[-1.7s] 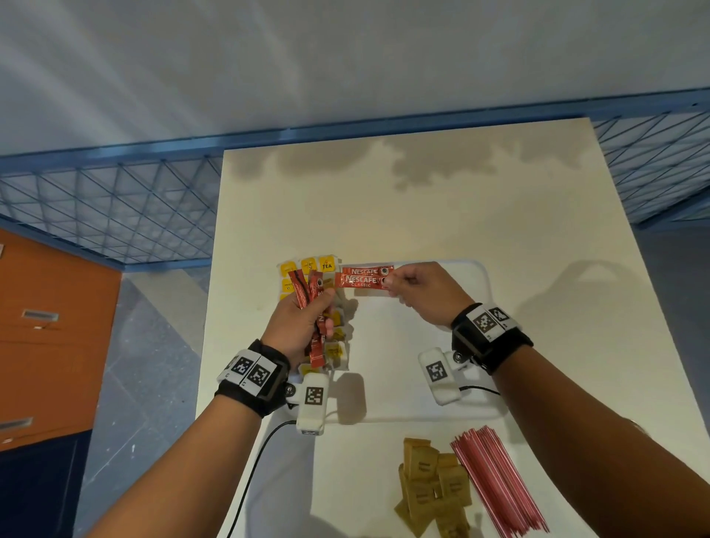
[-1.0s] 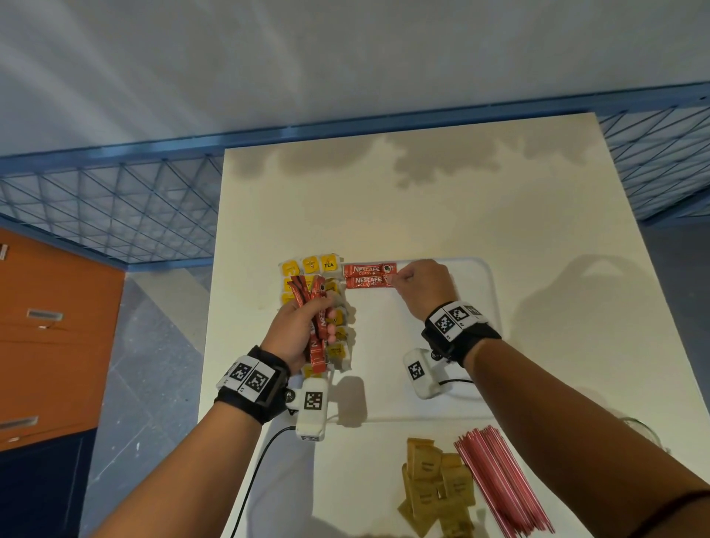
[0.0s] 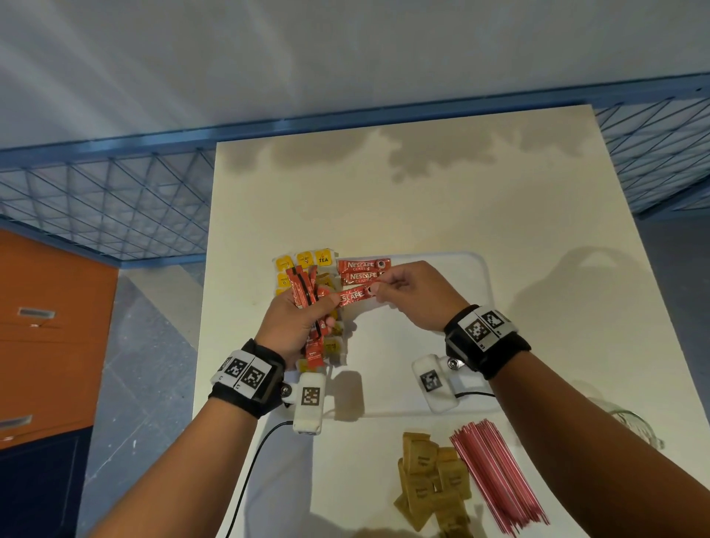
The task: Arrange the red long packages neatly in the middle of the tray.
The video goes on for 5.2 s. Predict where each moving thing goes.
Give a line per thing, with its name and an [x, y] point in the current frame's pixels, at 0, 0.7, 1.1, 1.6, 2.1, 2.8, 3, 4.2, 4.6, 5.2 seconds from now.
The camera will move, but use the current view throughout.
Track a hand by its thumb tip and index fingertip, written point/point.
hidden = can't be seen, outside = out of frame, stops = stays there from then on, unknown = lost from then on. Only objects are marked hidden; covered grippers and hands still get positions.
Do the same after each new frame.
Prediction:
bunch of red Nescafe sachets: [311, 311] [315, 322] [323, 319] [319, 316] [327, 325] [309, 325] [307, 326] [323, 329] [314, 320] [304, 327]
red Nescafe sachet: hidden hidden hidden [354, 315] [366, 298] [368, 306] stops
red Nescafe sachet: hidden hidden hidden hidden hidden hidden hidden [367, 322] [362, 306] [370, 315]
left hand: [336, 297]/[334, 298] [323, 308]/[332, 302] [337, 305]/[339, 304] [336, 294]/[339, 300] [351, 309]/[350, 316] [313, 284]/[321, 315] [315, 295]/[319, 313] [354, 320]/[354, 324] [338, 301]/[344, 313] [319, 310]/[329, 322]
right hand: [374, 285]/[377, 299] [389, 281]/[398, 303] [372, 281]/[378, 298] [360, 314]/[361, 330] [361, 306]/[367, 304] [387, 303]/[391, 302] [384, 298]/[392, 296] [384, 302]/[380, 297] [387, 304]/[378, 300] [396, 309]/[395, 321]

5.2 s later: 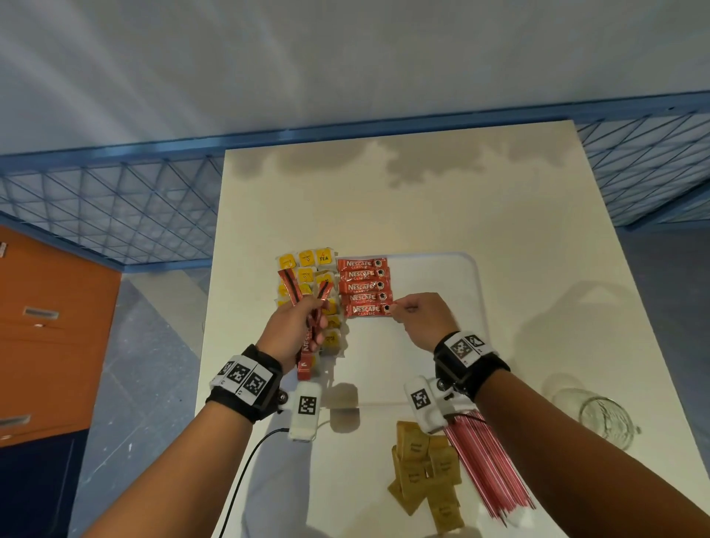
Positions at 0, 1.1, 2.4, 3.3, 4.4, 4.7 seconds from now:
bunch of red Nescafe sachets: [305, 317] [317, 336] [307, 348] [325, 364] [312, 373] [318, 364]
red Nescafe sachet: hidden [355, 323] [369, 325] hidden [364, 328] [364, 328]
red Nescafe sachet: hidden hidden hidden [343, 357] [366, 335] [363, 341]
left hand: [319, 302]/[328, 313] [343, 325]/[342, 335] [331, 333]/[327, 348] [358, 368]/[349, 373] [312, 370]/[321, 336] [320, 356]/[321, 325]
right hand: [392, 304]/[390, 315] [364, 329]/[350, 316] [390, 320]/[397, 340] [352, 333]/[352, 346] [385, 329]/[385, 325] [367, 339]/[368, 340]

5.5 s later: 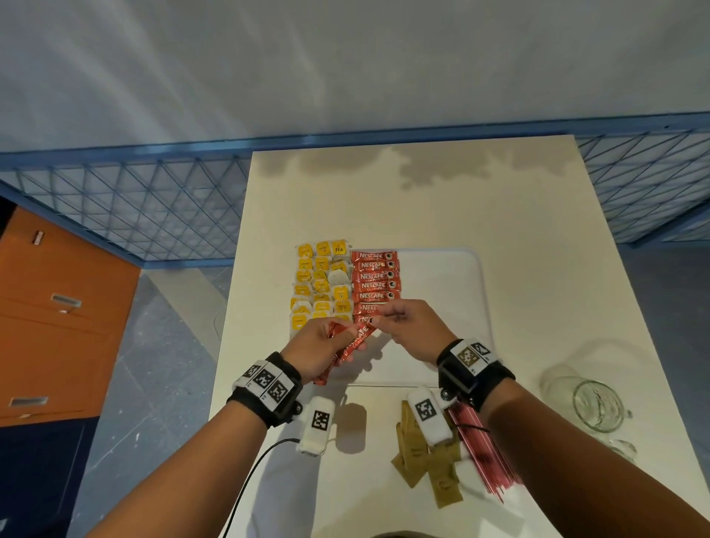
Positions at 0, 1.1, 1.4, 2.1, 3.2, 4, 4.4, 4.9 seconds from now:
red Nescafe sachet: [356, 341] [377, 330] stops
red Nescafe sachet: hidden hidden hidden hidden [344, 350] [361, 359] [373, 337] [378, 354]
left hand: [356, 326]/[361, 337] [331, 337]/[340, 324] [346, 336]/[349, 325] [328, 320]/[339, 332] [333, 325]/[344, 329] [362, 353]/[362, 356] [354, 345]/[352, 351] [354, 353]/[341, 364]
right hand: [375, 319]/[373, 317] [398, 322]/[407, 329] [374, 327]/[374, 339] [395, 327]/[393, 328] [372, 346]/[373, 350] [375, 342]/[375, 336] [400, 332]/[399, 333] [401, 349]/[403, 362]

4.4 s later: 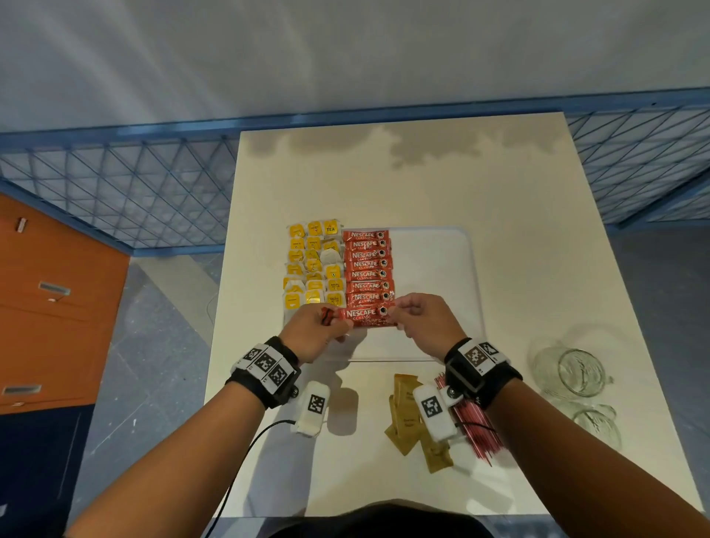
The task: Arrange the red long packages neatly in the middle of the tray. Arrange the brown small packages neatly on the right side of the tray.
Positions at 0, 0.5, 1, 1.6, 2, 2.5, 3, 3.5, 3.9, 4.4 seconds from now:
red Nescafe sachet: [366, 314] [371, 330] stops
red Nescafe sachet: hidden hidden hidden [338, 339] [366, 320] [370, 330] [368, 342] stops
left hand: [347, 321]/[345, 327] [347, 330]/[335, 340] [342, 303]/[333, 334] [330, 278]/[373, 320] [345, 322]/[350, 326] [345, 329]/[346, 332] [348, 340]/[342, 342] [384, 388]/[378, 369] [422, 463]/[417, 381] [420, 437]/[414, 400]
right hand: [392, 308]/[392, 309] [394, 324]/[395, 338] [388, 319]/[394, 332] [357, 321]/[353, 326] [395, 312]/[385, 310] [393, 323]/[390, 318] [390, 336]/[394, 336] [416, 381]/[416, 360] [429, 466]/[422, 398] [422, 439]/[417, 400]

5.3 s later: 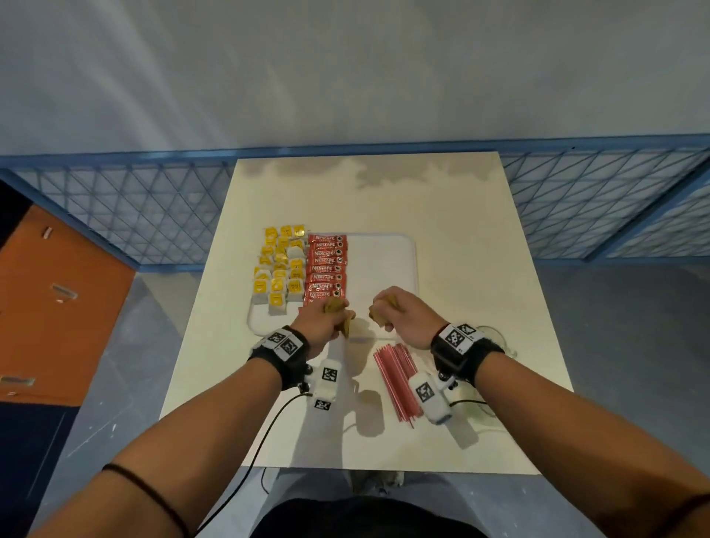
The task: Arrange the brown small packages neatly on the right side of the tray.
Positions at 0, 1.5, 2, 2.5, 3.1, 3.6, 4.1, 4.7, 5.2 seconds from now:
bunch of small brown packets: [338, 312] [349, 252] [344, 244] [341, 241] [323, 237] [309, 233] [306, 233] [316, 238] [316, 236]
small brown packet: hidden hidden hidden hidden hidden hidden hidden [332, 233] [356, 214]
left hand: [350, 315]/[351, 309] [357, 252]/[358, 252] [348, 241]/[350, 242] [346, 240]/[346, 239] [327, 234]/[327, 236] [311, 231]/[311, 232] [309, 233]/[308, 233] [317, 236]/[317, 238] [323, 233]/[324, 235]
right hand: [377, 302]/[375, 307] [359, 244]/[348, 235] [358, 243]/[357, 235] [358, 234]/[362, 236] [372, 239]/[374, 225] [364, 232]/[362, 226] [355, 238]/[358, 237] [353, 224]/[350, 233] [367, 218]/[365, 218]

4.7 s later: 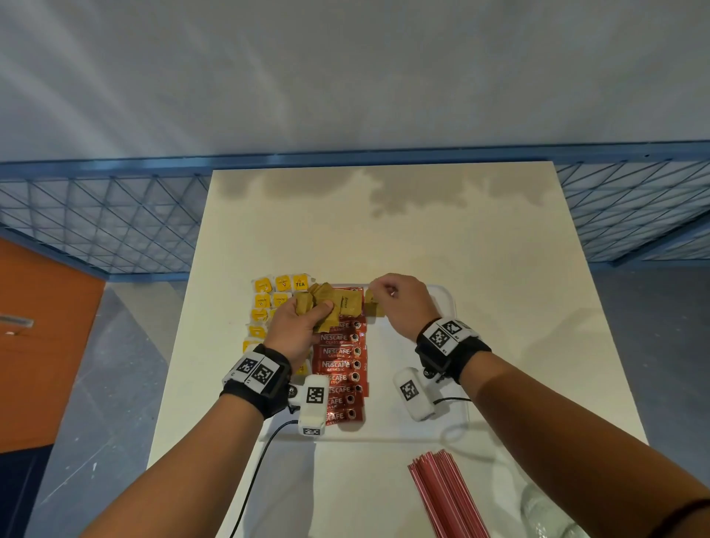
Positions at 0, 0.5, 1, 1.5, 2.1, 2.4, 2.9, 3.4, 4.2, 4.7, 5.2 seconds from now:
bunch of small brown packets: [326, 303] [327, 304] [322, 307] [326, 313] [332, 320] [329, 324] [320, 329] [324, 332] [335, 344] stops
small brown packet: [349, 302] [383, 278] [396, 303] stops
small brown packet: hidden hidden hidden hidden [356, 319] [361, 319] [382, 327] [376, 327] stops
small brown packet: hidden hidden hidden hidden hidden hidden hidden hidden [359, 336] [386, 326] [397, 326]
left hand: [328, 303]/[328, 301] [336, 301]/[338, 300] [331, 306]/[331, 303] [334, 309]/[335, 308] [340, 308]/[351, 311] [336, 320]/[345, 319] [322, 327]/[330, 325] [329, 333]/[333, 329] [345, 333]/[356, 335] [346, 335]/[351, 340] [343, 335]/[343, 339]
right hand: [376, 283]/[372, 292] [397, 280]/[394, 278] [400, 294]/[399, 293] [396, 287]/[400, 282] [362, 319]/[367, 329] [372, 315]/[377, 329] [393, 319]/[399, 334] [389, 324]/[401, 336] [366, 339]/[371, 343] [398, 313]/[392, 313] [398, 317]/[395, 317]

